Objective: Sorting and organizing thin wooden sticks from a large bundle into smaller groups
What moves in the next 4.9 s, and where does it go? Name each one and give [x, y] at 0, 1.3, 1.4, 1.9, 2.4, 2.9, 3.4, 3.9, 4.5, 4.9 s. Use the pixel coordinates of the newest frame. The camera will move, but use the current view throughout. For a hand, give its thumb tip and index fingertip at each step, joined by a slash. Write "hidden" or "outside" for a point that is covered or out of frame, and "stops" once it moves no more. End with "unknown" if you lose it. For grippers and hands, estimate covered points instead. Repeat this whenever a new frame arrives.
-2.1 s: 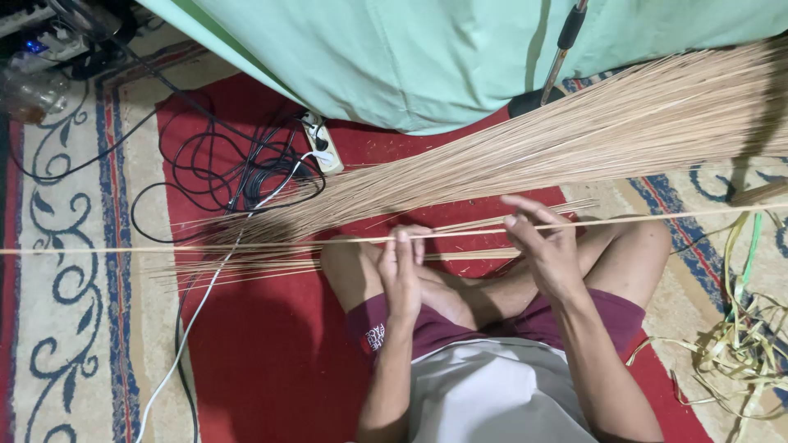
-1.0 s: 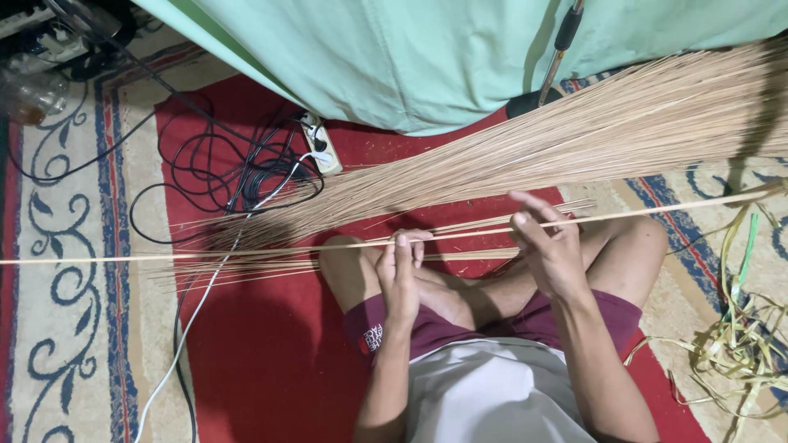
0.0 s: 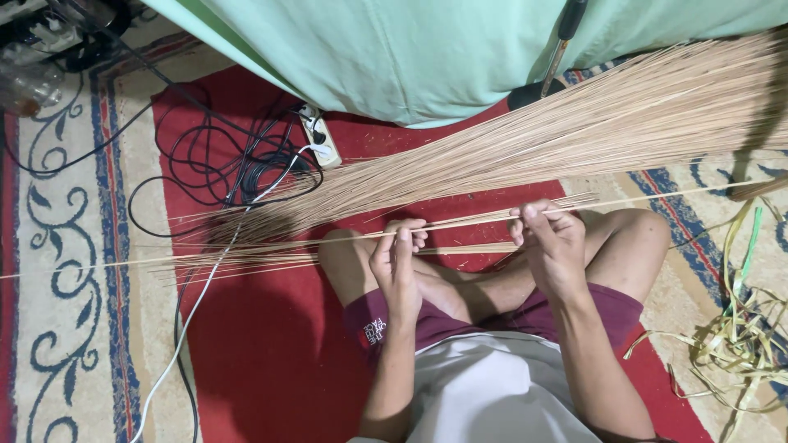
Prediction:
long thin wooden stick: [400, 233] [381, 247] [365, 246] [340, 248] [314, 245] [308, 244] [300, 246] [297, 245] [286, 250] [285, 250]
left hand: [407, 228]/[425, 223] [419, 234]/[448, 236] [408, 231]/[437, 230] [421, 231]/[451, 232] [414, 236]/[441, 234] [399, 236]/[416, 230] [382, 237]/[398, 231] [380, 236]/[397, 230] [385, 234]/[403, 231] [377, 232]/[395, 228]
right hand: [526, 210]/[517, 213] [510, 221]/[506, 211] [528, 209]/[526, 190] [514, 218]/[506, 206] [530, 215]/[510, 213] [535, 224]/[519, 211] [542, 219]/[528, 210] [529, 216]/[515, 225] [527, 213]/[517, 217] [526, 223]/[530, 201]

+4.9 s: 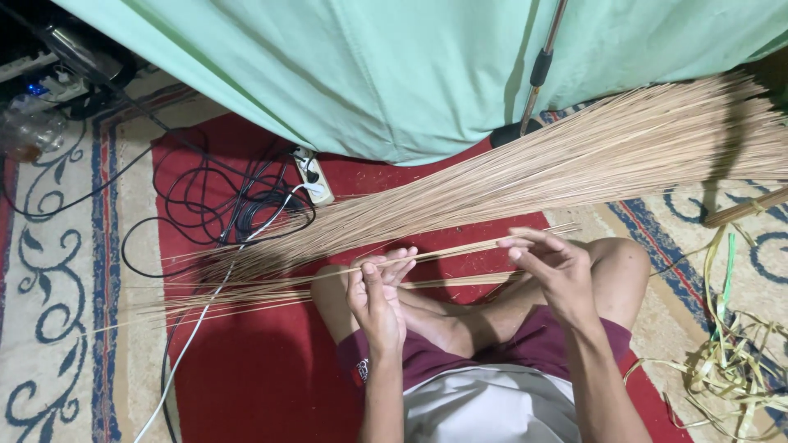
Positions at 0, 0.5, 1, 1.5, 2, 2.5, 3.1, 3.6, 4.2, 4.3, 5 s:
long thin wooden stick: [277, 284] [275, 280] [281, 276] [276, 279] [263, 293] [241, 304] [247, 325] [251, 309] [238, 313] [238, 301] [237, 297]
left hand: [366, 265]/[383, 261] [367, 262]/[385, 256] [415, 257]/[427, 251] [442, 259]/[456, 256] [404, 263]/[417, 258] [404, 267]/[416, 260] [399, 263]/[411, 258] [399, 269]/[411, 261] [408, 269]/[423, 264] [409, 267]/[424, 261] [425, 270]/[439, 266]
right hand: [507, 252]/[509, 231] [503, 253]/[496, 240] [515, 241]/[511, 238] [513, 249]/[492, 278] [510, 250]/[501, 257] [464, 257]/[458, 254] [479, 251]/[476, 262] [465, 268]/[460, 238] [467, 252]/[470, 262] [466, 255]/[469, 262] [480, 237]/[477, 251]

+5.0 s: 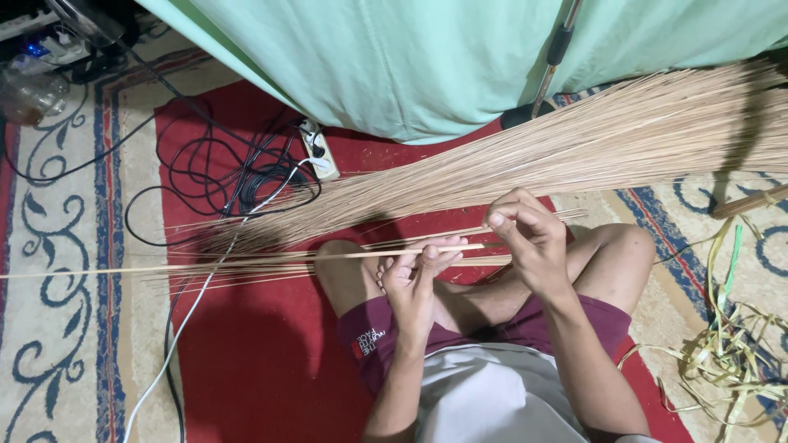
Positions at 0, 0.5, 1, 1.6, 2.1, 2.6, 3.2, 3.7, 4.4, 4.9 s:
long thin wooden stick: [246, 262] [258, 248] [254, 264] [258, 267] [280, 262] [280, 252] [301, 217] [293, 249] [283, 240] [285, 239]
left hand: [434, 245]/[448, 241] [442, 252]/[453, 249] [423, 251]/[431, 246] [428, 240]/[442, 236] [439, 258]/[445, 250] [456, 220]/[470, 219] [438, 248]/[411, 214] [429, 223]/[447, 219] [456, 225]/[466, 220] [451, 226]/[462, 221]
right hand: [492, 213]/[487, 227] [533, 173]/[525, 191] [587, 178]/[604, 155] [485, 237]/[479, 245] [532, 205]/[521, 211] [532, 210]/[521, 215] [581, 189]/[569, 193] [556, 198]/[548, 206] [520, 228]/[507, 210] [512, 232]/[498, 214]

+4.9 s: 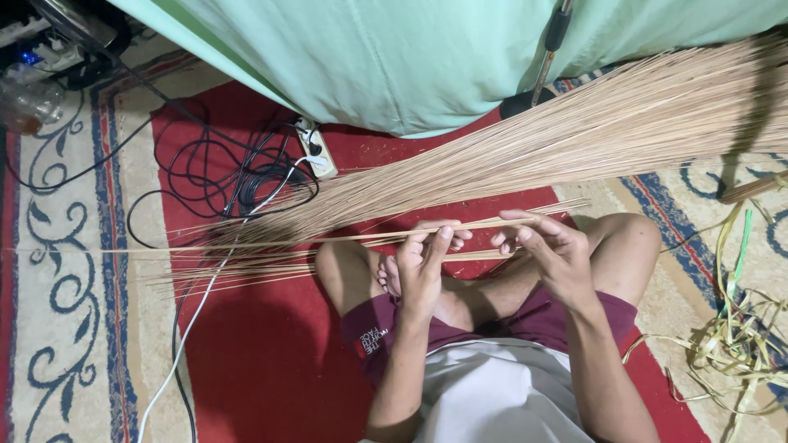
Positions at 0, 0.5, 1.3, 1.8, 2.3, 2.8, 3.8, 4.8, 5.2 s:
long thin wooden stick: [283, 244] [285, 246] [347, 223] [381, 245] [388, 243] [388, 243] hidden hidden hidden
left hand: [449, 227]/[460, 221] [461, 231]/[468, 227] [298, 227]/[309, 223] [345, 221]/[341, 229] [421, 243]/[420, 227] [425, 240]/[421, 227] [422, 214]/[410, 212] [403, 205]/[414, 199] [333, 221]/[330, 211]
right hand: [512, 231]/[497, 213] [509, 224]/[501, 221] [606, 174]/[610, 181] [584, 196]/[597, 196] [543, 218]/[545, 203] [531, 222]/[529, 207] [528, 161]/[529, 172] [527, 165]/[529, 175] [524, 167]/[526, 176]

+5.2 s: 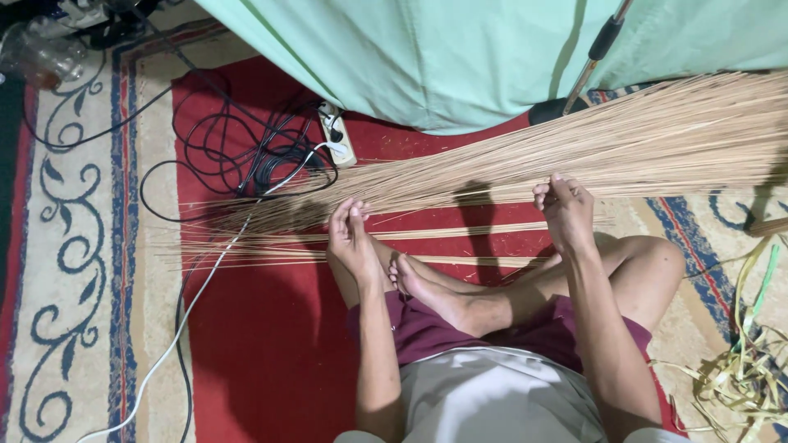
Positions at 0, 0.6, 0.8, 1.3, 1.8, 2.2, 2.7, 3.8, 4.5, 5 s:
long thin wooden stick: [517, 192] [511, 203] [509, 215] [499, 233] [519, 233] [535, 235] [533, 237] [492, 237] [499, 246] [497, 244]
left hand: [353, 210]/[350, 199] [373, 234]/[393, 226] [384, 242]/[400, 238] [401, 262]/[417, 256] [420, 254]/[435, 253] [434, 254]/[444, 252] [436, 253]/[451, 248] [440, 265]/[444, 235] [439, 256]/[448, 255] [430, 251]/[437, 251]
right hand: [555, 174]/[555, 184] [491, 200]/[482, 205] [497, 210]/[489, 218] [508, 223]/[502, 232] [498, 233]/[494, 246] [463, 254]/[460, 256] [492, 237]/[478, 247] [516, 223]/[512, 235] [475, 255]/[469, 234] [478, 256]/[473, 260]

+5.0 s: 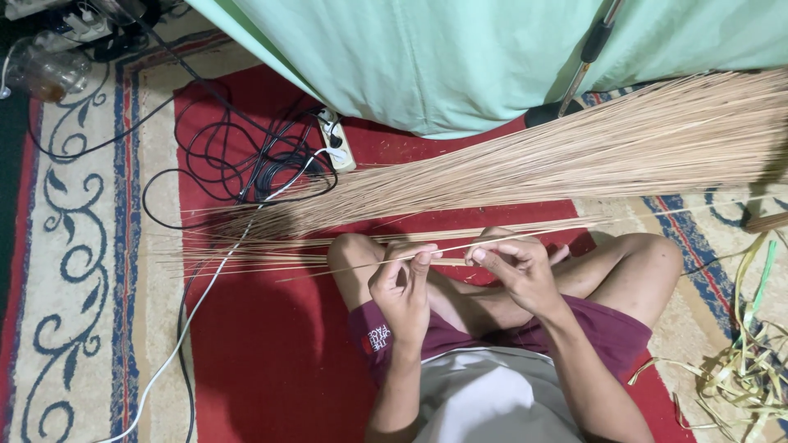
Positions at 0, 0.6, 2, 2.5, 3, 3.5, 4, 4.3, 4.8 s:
long thin wooden stick: [492, 241] [493, 238] [471, 226] [490, 231] [483, 232] [478, 225] [481, 225] [493, 228] [483, 224]
left hand: [426, 249]/[434, 249] [428, 240]/[433, 245] [398, 235]/[411, 235] [403, 236]/[416, 246] [405, 238]/[418, 249] [414, 236]/[425, 243] [385, 234]/[395, 236] [389, 234]/[400, 235] [407, 230]/[417, 231]
right hand: [474, 253]/[469, 257] [459, 246]/[457, 262] [488, 250]/[481, 258] [466, 239]/[457, 243] [464, 244]/[462, 206] [467, 230]/[461, 236] [497, 249]/[490, 254] [466, 233]/[454, 229] [475, 236]/[468, 243]

